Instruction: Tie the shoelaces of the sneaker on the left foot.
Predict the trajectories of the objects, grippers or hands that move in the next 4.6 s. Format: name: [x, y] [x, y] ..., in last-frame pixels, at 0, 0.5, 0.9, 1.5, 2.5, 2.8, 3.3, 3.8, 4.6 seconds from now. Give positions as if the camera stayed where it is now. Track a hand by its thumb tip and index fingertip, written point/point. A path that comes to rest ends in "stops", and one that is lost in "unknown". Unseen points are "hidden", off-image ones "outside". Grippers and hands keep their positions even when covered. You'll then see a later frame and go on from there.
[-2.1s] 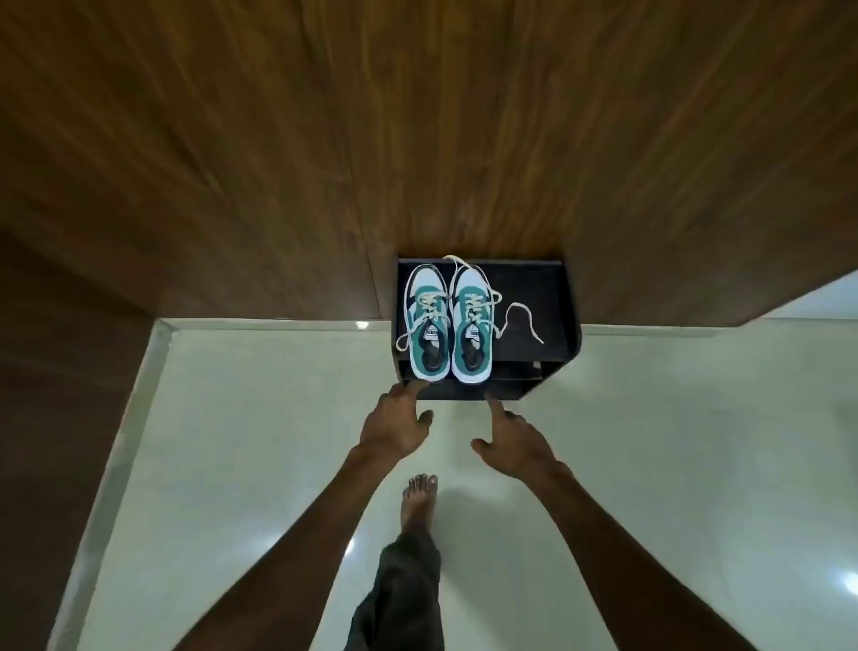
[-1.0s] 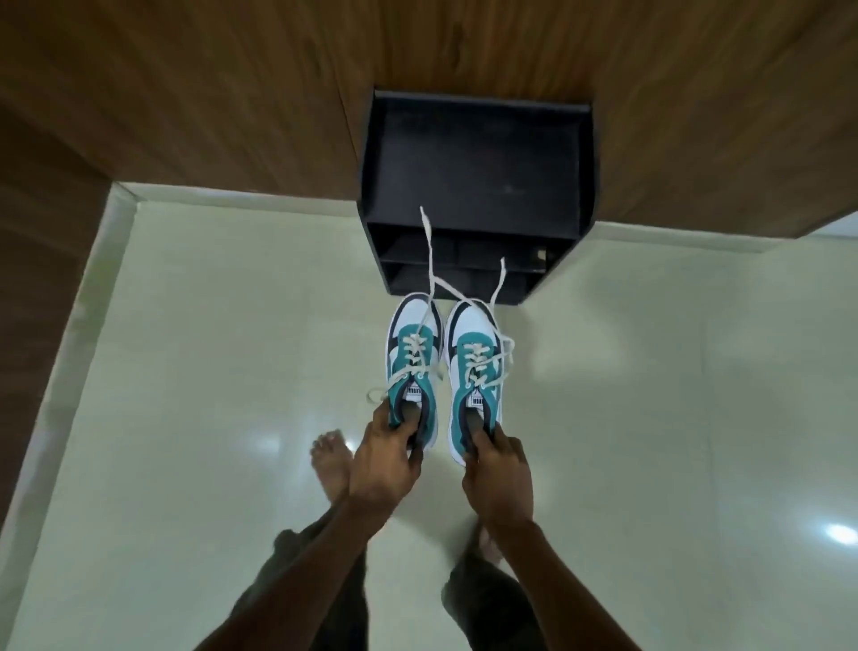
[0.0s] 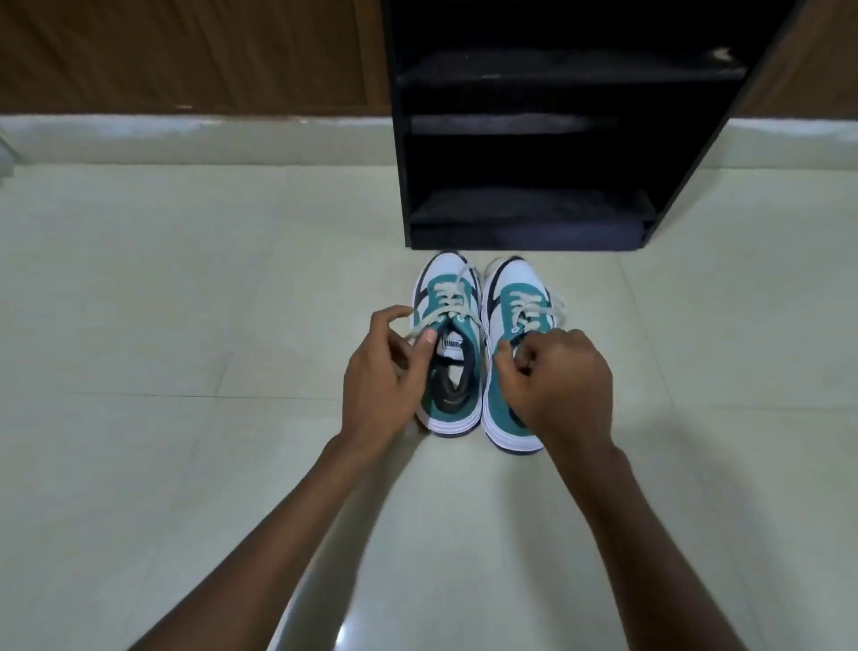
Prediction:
left hand: [430, 332]/[413, 311] [415, 292]/[419, 298] [330, 274]/[372, 279] [422, 253]/[434, 201] [457, 295]/[454, 295] [441, 289]/[451, 301] [446, 274]/[448, 297] [442, 271]/[445, 293] [405, 250]/[419, 278]
right hand: [511, 345]/[531, 378] [452, 284]/[457, 294] [498, 252]/[490, 251] [434, 275]/[420, 275] [483, 262]/[494, 238] [444, 311]/[452, 294] [493, 227]/[512, 236] [464, 299]/[501, 242] [484, 282]/[491, 307]

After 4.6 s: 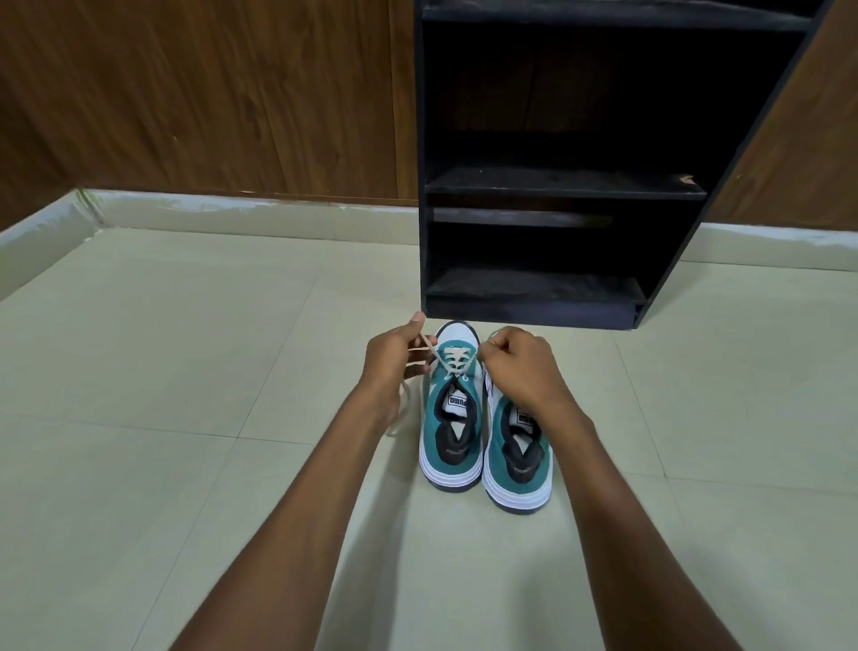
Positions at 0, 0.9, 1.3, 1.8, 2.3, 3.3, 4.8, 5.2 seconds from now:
left hand: [422, 317]/[432, 342] [410, 342]/[423, 361] [399, 311]/[413, 339] [408, 340]/[427, 347] [402, 338]/[418, 348] [415, 327]/[426, 345] [433, 360]/[441, 356] [441, 341]/[425, 345]
right hand: [488, 348]/[493, 370] [477, 352]/[463, 352] [469, 335]/[459, 337] [494, 339]/[483, 343] [492, 354]/[484, 358] [473, 331]/[461, 337] [463, 347]/[455, 349] [449, 362]/[457, 345]

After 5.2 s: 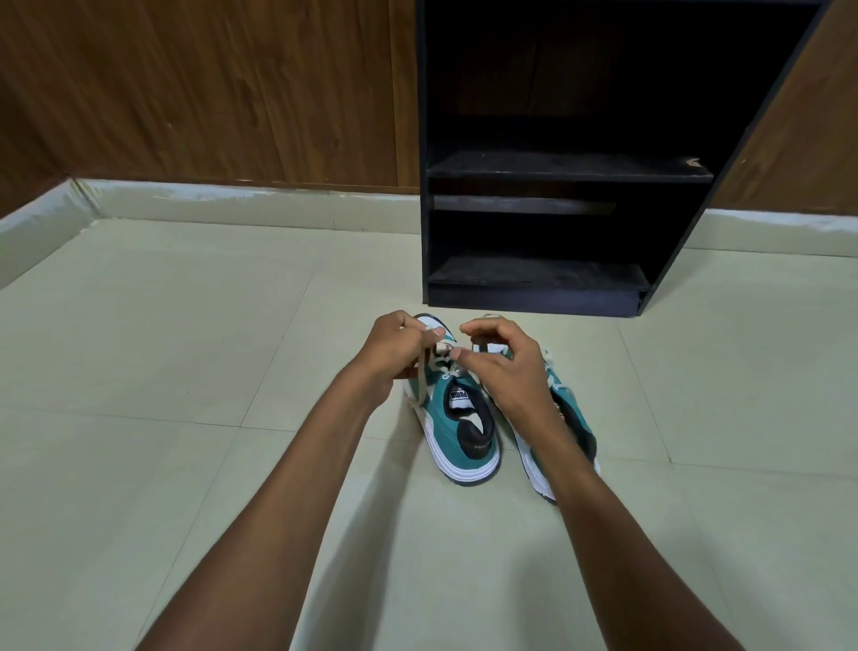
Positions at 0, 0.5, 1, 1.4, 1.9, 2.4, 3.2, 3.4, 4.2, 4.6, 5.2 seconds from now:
left hand: [444, 328]/[428, 332] [450, 339]/[441, 342] [429, 333]/[417, 338] [410, 322]/[407, 331] [398, 328]/[417, 330] [395, 346]/[407, 357] [401, 368]/[415, 373] [389, 359]/[407, 361] [388, 348]/[423, 361] [393, 351]/[402, 386] [391, 357]/[407, 395]
right hand: [453, 349]/[461, 331] [444, 363]/[449, 335] [463, 352]/[465, 346] [492, 350]/[487, 348] [489, 315]/[476, 314] [483, 323]/[473, 318] [472, 332]/[464, 321] [473, 327]/[460, 319] [488, 334]/[470, 336] [480, 343]/[464, 341] [462, 335]/[446, 342]

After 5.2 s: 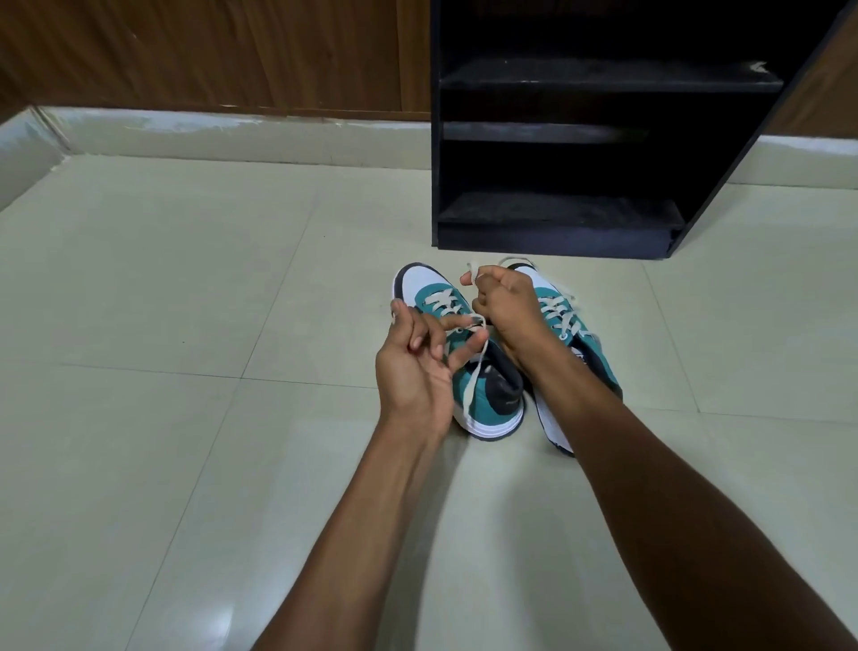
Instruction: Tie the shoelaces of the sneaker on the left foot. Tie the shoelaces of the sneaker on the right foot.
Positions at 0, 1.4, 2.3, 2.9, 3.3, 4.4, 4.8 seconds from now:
teal and white sneaker: [562, 354] [558, 359] [544, 368] [565, 374] stops
left hand: [403, 301]/[423, 343] [499, 359]/[442, 325] [562, 313]/[550, 298] [556, 300]/[567, 273] [590, 271]/[597, 252] [588, 304]/[589, 298] [586, 290]/[584, 307]
right hand: [479, 278]/[462, 286] [580, 328]/[572, 317] [585, 352]/[584, 352] [596, 298]/[603, 285] [597, 281]/[594, 306] [615, 295]/[642, 286] [587, 318]/[595, 312]

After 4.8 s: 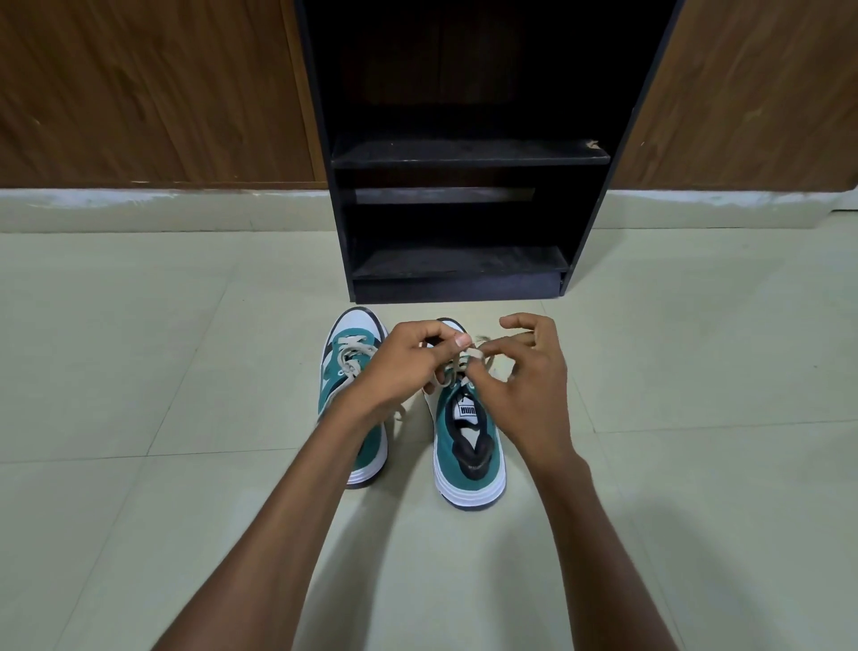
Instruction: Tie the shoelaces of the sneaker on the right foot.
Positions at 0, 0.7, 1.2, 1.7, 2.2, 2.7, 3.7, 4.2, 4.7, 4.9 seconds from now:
left hand: [468, 336]/[469, 351] [458, 345]/[455, 343] [434, 378]/[449, 366] [422, 367]/[426, 390] [420, 333]/[442, 356] [414, 339]/[440, 333] [421, 373]/[447, 373] [426, 359]/[441, 374] [435, 369]/[432, 353] [445, 404]/[445, 391]
right hand: [472, 360]/[479, 354] [492, 367]/[499, 371] [491, 393]/[497, 374] [515, 373]/[514, 399] [502, 337]/[490, 322] [492, 334]/[484, 313] [508, 329]/[498, 316] [509, 343]/[499, 328] [528, 381]/[544, 341] [506, 416]/[496, 393]

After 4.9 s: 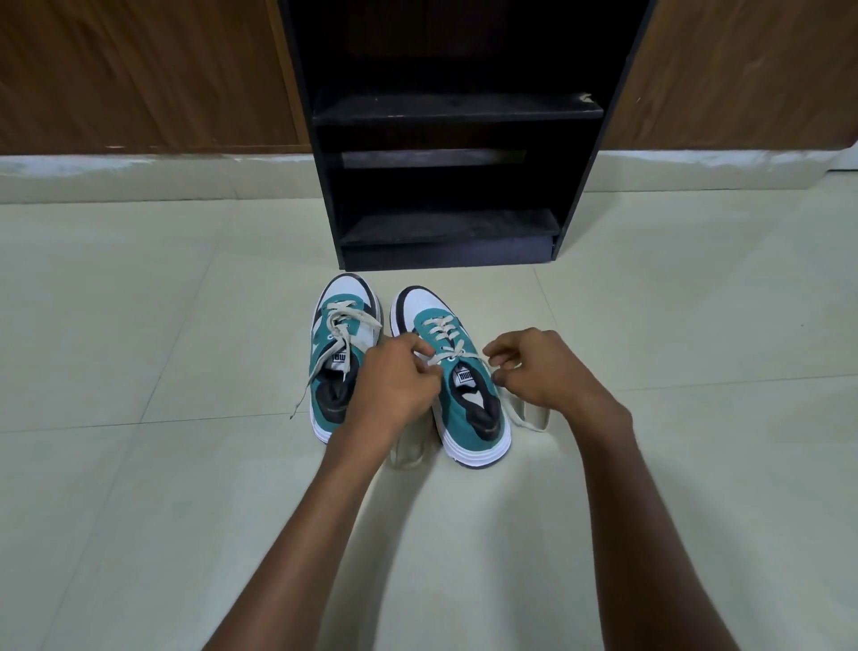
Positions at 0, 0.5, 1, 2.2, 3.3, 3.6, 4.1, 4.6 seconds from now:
left hand: [434, 365]/[435, 353] [436, 346]/[431, 374] [428, 323]/[439, 343] [462, 317]/[444, 292] [458, 316]/[446, 316] [462, 315]/[458, 319] [463, 317]/[452, 325] [405, 312]/[402, 321]
right hand: [495, 376]/[486, 355] [505, 327]/[493, 342] [507, 302]/[491, 293] [470, 308]/[460, 308] [458, 334]/[467, 301] [454, 327]/[471, 324] [470, 314]/[477, 329] [519, 328]/[510, 345]

